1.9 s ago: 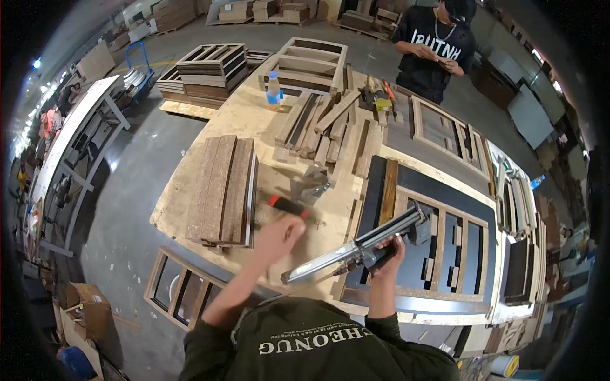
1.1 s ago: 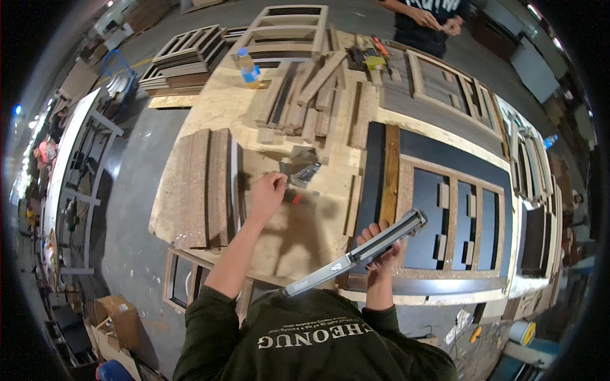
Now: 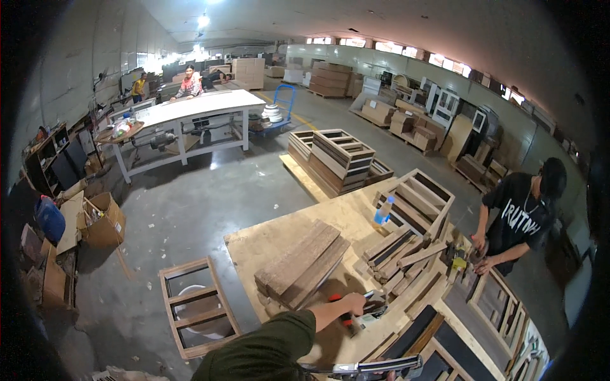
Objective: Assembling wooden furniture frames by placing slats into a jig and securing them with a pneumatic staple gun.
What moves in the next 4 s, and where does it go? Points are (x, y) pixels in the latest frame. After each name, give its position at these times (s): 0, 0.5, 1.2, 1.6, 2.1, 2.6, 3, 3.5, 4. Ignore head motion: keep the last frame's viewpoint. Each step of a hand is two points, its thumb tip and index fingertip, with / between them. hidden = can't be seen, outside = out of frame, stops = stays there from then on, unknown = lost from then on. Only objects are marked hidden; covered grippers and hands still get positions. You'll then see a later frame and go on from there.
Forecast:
gray pneumatic staple gun: (376, 366) (374, 365) (372, 361) (354, 325) (340, 337) (354, 347) (352, 344) (359, 345) (343, 352)
strip of metal staples: (369, 295) (366, 300) (358, 306) (308, 313) (296, 323) (332, 336) (322, 340) (326, 342) hidden
left hand: (357, 313)/(356, 309) (351, 310)/(350, 306) (359, 316)/(358, 310) (319, 327)/(315, 316) (288, 335)/(284, 325) (316, 339)/(320, 332) (311, 350)/(314, 344) (320, 353)/(328, 345) (273, 344)/(290, 332)
right hand: (402, 357)/(395, 355) (398, 356)/(392, 354) (392, 353)/(385, 351) (370, 329)/(364, 317) (353, 339)/(344, 331) (359, 352)/(345, 335) (353, 352)/(342, 342) (357, 351)/(342, 344) (377, 344)/(362, 343)

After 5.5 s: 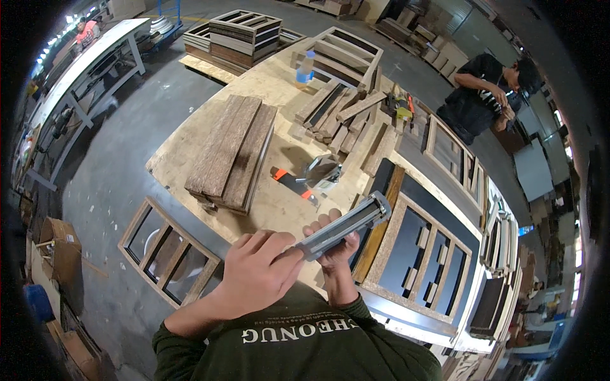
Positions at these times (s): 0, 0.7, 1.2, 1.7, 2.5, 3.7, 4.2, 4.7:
gray pneumatic staple gun: (341, 229) (344, 224) (351, 229) (326, 212) (335, 160) (341, 203) (321, 222) (333, 215)
strip of metal staples: (305, 244) (312, 243) (312, 241) (243, 203) (230, 240) (311, 212) hidden hidden
left hand: (295, 265)/(298, 254) (305, 258)/(308, 240) (296, 249)/(296, 246) (231, 234)/(227, 232) (215, 259)/(214, 249) (300, 250)/(306, 228) (200, 267)/(220, 242) (230, 238)/(266, 229)
right hand: (347, 229)/(336, 230) (348, 225)/(334, 227) (354, 233)/(345, 230) (345, 207)/(341, 205) (358, 146)/(345, 149) (369, 209)/(331, 202) (363, 201)/(343, 208) (378, 196)/(354, 196)

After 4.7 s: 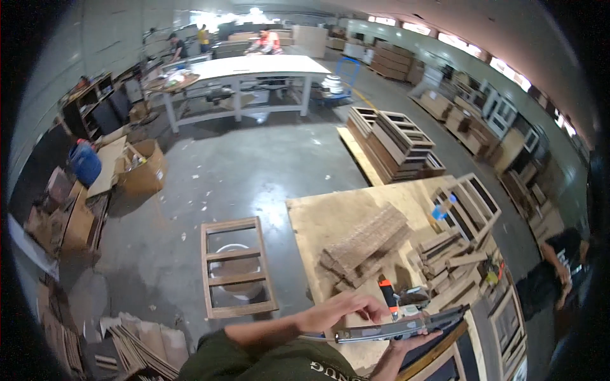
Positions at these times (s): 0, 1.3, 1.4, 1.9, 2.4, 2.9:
gray pneumatic staple gun: (405, 329) (394, 320) (395, 320) (382, 318) (374, 311) (362, 317)
left hand: (367, 304)/(384, 312) (317, 295)/(337, 303) (310, 293)/(329, 300) (355, 293)/(367, 289) (331, 304)/(337, 296) (350, 343)/(349, 307)
right hand: (444, 329)/(429, 322) (419, 323)/(401, 312) (423, 322)/(404, 311) (402, 321)/(384, 322) (395, 321)/(381, 313) (344, 337)/(354, 318)

